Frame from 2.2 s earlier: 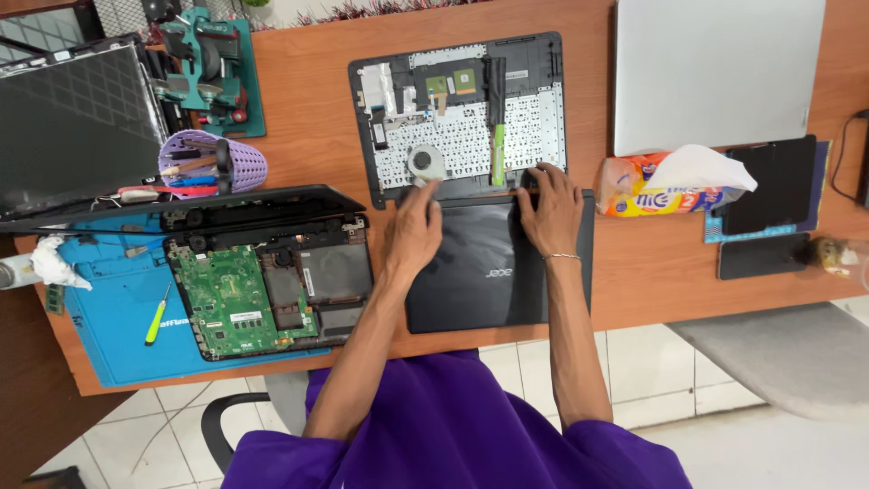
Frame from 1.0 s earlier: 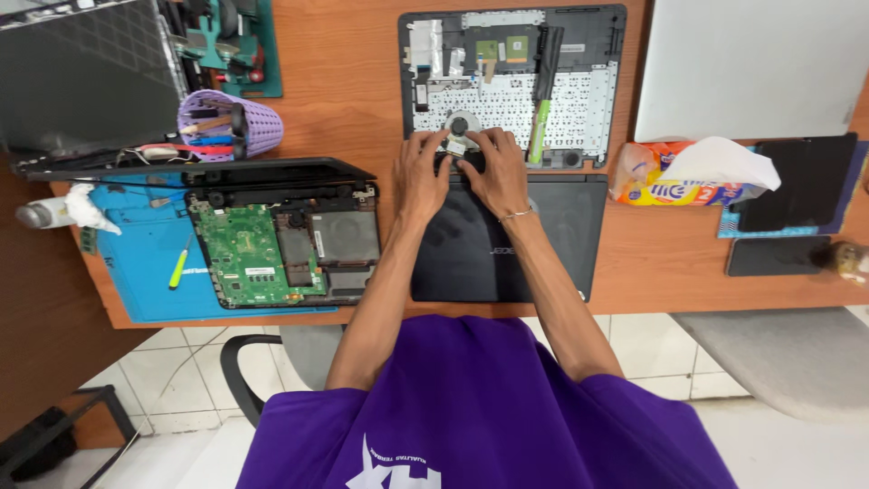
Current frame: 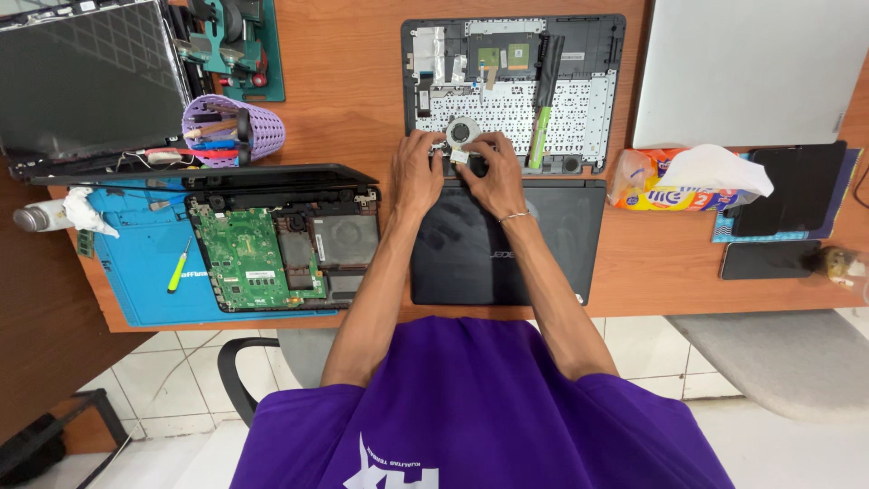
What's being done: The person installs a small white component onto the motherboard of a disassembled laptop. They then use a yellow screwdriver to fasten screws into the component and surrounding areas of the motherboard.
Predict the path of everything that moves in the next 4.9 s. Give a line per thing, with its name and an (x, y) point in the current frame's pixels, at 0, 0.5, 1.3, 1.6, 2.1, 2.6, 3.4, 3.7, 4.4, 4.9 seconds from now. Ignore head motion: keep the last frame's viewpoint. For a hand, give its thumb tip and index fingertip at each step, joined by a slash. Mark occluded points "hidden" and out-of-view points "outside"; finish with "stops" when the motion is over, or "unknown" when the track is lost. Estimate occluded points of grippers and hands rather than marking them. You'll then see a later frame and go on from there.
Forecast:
small white wireless card: (459, 156) (458, 157) (443, 174) (415, 205) (350, 255) (301, 262) (281, 249) (275, 252) (269, 250) (272, 242)
left hand: (439, 151)/(443, 138) (440, 157)/(442, 131) (429, 172)/(428, 163) (406, 202)/(406, 202) (341, 250)/(344, 246) (286, 256)/(292, 247) (279, 263)/(270, 240) (278, 262)/(269, 242) (243, 245)/(246, 238) (245, 244)/(248, 237)
right hand: (456, 164)/(463, 143) (451, 163)/(461, 143) (441, 184)/(447, 160) (414, 218)/(418, 196) (352, 254)/(355, 246) (302, 264)/(300, 250) (289, 261)/(290, 238) (279, 269)/(272, 247) (278, 260)/(272, 243) (282, 252)/(271, 235)

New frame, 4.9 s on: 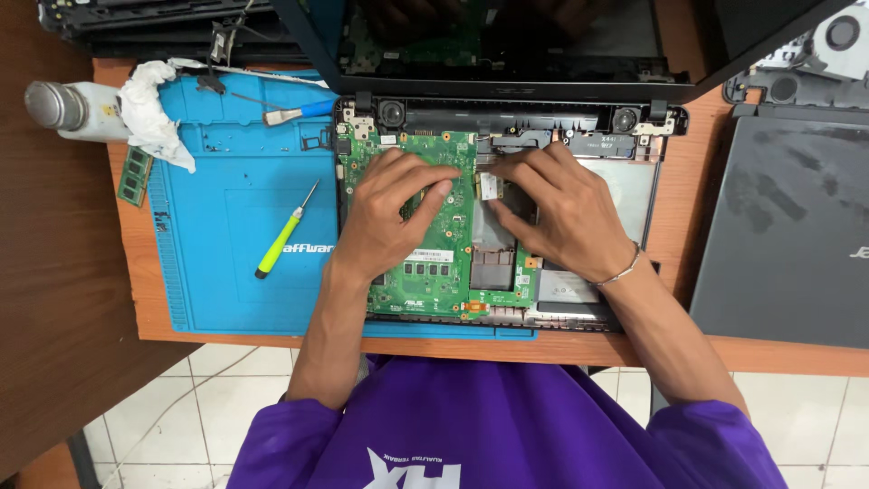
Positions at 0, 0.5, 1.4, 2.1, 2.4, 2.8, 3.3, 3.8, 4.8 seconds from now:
left hand: (448, 185)/(452, 175) (448, 186)/(452, 176) (447, 186)/(453, 176) (448, 186)/(454, 175) (450, 186)/(456, 176) (450, 186)/(456, 176) (452, 187)/(458, 177) (452, 187)/(458, 177) (418, 172)/(423, 154)
right hand: (497, 205)/(498, 173) (495, 193)/(498, 160) (488, 192)/(499, 158) (486, 193)/(496, 157) (485, 193)/(495, 156) (487, 192)/(492, 156) (486, 191)/(491, 158) (502, 192)/(509, 155) (492, 191)/(498, 157)

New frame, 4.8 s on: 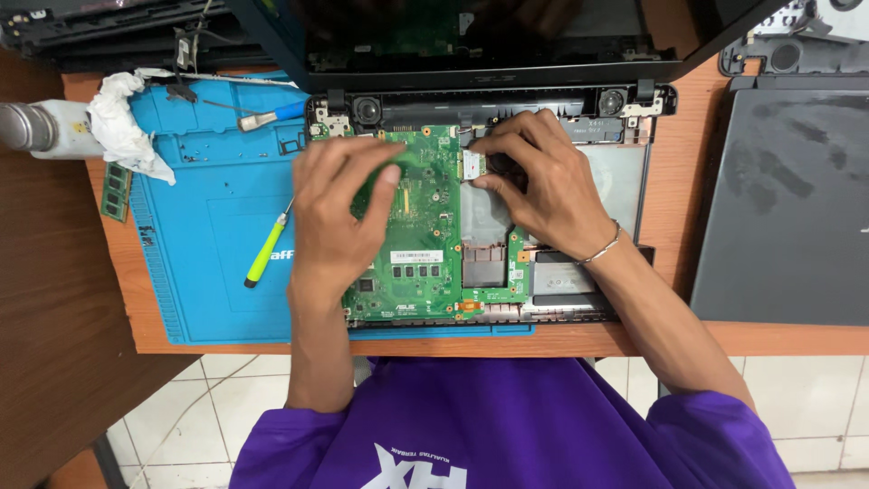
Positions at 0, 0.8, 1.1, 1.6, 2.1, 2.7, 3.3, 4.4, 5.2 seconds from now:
left hand: (394, 170)/(397, 151) (408, 181)/(403, 136) (409, 182)/(401, 138) (408, 182)/(400, 139) (407, 184)/(401, 141) (409, 185)/(402, 140) (408, 184)/(402, 139) (421, 193)/(471, 153) (418, 176)/(471, 140)
right hand: (474, 183)/(477, 149) (491, 194)/(516, 113) (500, 212)/(542, 121) (479, 241)/(546, 149) (485, 238)/(544, 136) (480, 237)/(540, 140) (478, 245)/(533, 141) (495, 233)/(536, 141) (507, 200)/(521, 163)

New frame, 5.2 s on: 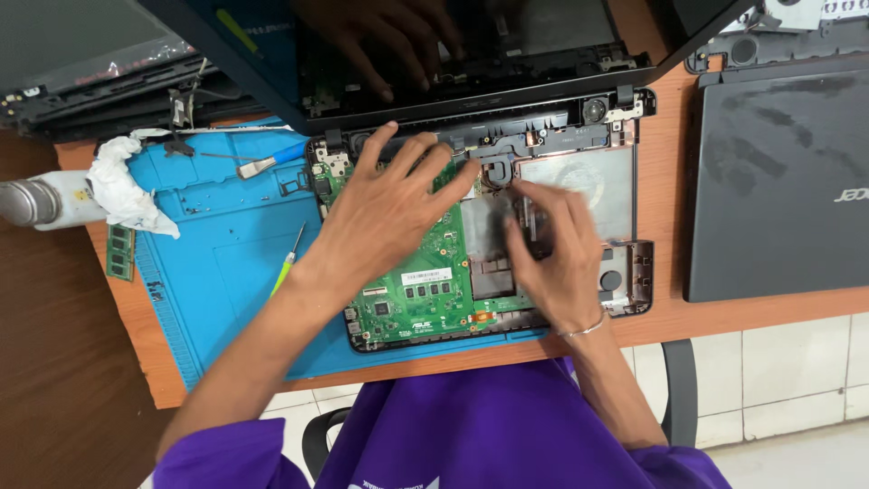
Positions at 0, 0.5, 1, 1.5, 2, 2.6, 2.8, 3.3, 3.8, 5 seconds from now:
small white wireless card: (475, 183) (492, 190) (469, 190) (466, 187) (466, 186) (466, 187) (466, 186) (466, 186) (467, 186) (475, 189)
left hand: (421, 200)/(469, 160) (477, 203)/(485, 171) (473, 208)/(474, 163) (469, 210)/(462, 171) (468, 208)/(460, 168) (467, 209)/(460, 170) (466, 209)/(461, 170) (469, 210)/(461, 171) (469, 204)/(464, 172) (438, 200)/(463, 192)
right hand: (510, 214)/(521, 178) (506, 205)/(514, 179) (490, 196)/(488, 179) (484, 188)/(483, 173) (482, 182)/(486, 172) (484, 178)/(490, 170) (486, 180)/(491, 169) (496, 176)/(500, 172) (495, 189)/(498, 177) (510, 208)/(494, 189)

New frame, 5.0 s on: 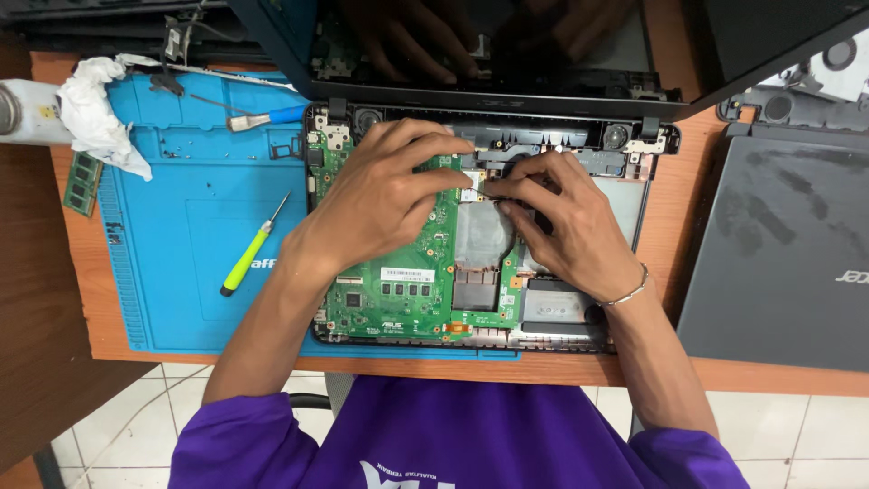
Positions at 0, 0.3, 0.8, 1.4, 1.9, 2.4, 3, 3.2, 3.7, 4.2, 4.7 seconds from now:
left hand: (431, 191)/(459, 187) (426, 195)/(458, 190) (416, 192)/(456, 190) (408, 186)/(451, 166) (413, 196)/(450, 190) (417, 196)/(458, 200) (419, 196)/(461, 200) (434, 209)/(459, 202) (461, 207)/(453, 201) (457, 204)/(453, 196) (453, 206)/(449, 198)
right hand: (505, 213)/(492, 190) (517, 219)/(486, 199) (518, 224)/(480, 197) (511, 213)/(493, 180) (513, 215)/(484, 183) (506, 212)/(494, 183) (508, 222)/(488, 202) (515, 224)/(493, 205) (537, 189)/(534, 174) (535, 192)/(528, 181) (548, 185)/(540, 176)

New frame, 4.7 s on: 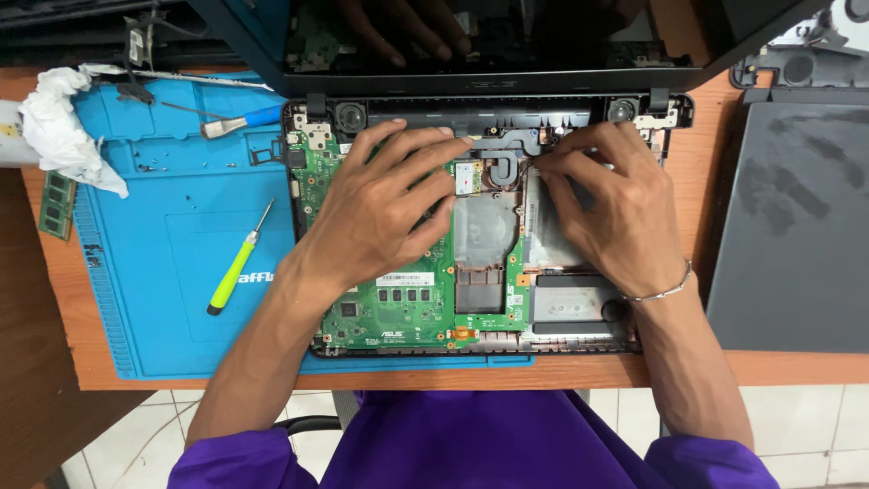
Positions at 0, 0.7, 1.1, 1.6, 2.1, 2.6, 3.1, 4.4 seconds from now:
left hand: (449, 202)/(444, 193) (453, 204)/(446, 194) (461, 202)/(454, 194) (465, 209)/(464, 194) (485, 197)/(484, 180) (467, 189)/(462, 178) (451, 188)/(476, 168) (449, 210)/(468, 186)
right hand: (551, 171)/(543, 161) (540, 168)/(555, 164) (532, 164)/(548, 163) (565, 196)/(524, 166) (563, 206)/(524, 171) (550, 222)/(513, 188) (507, 199)/(505, 169) (495, 177)/(495, 160)

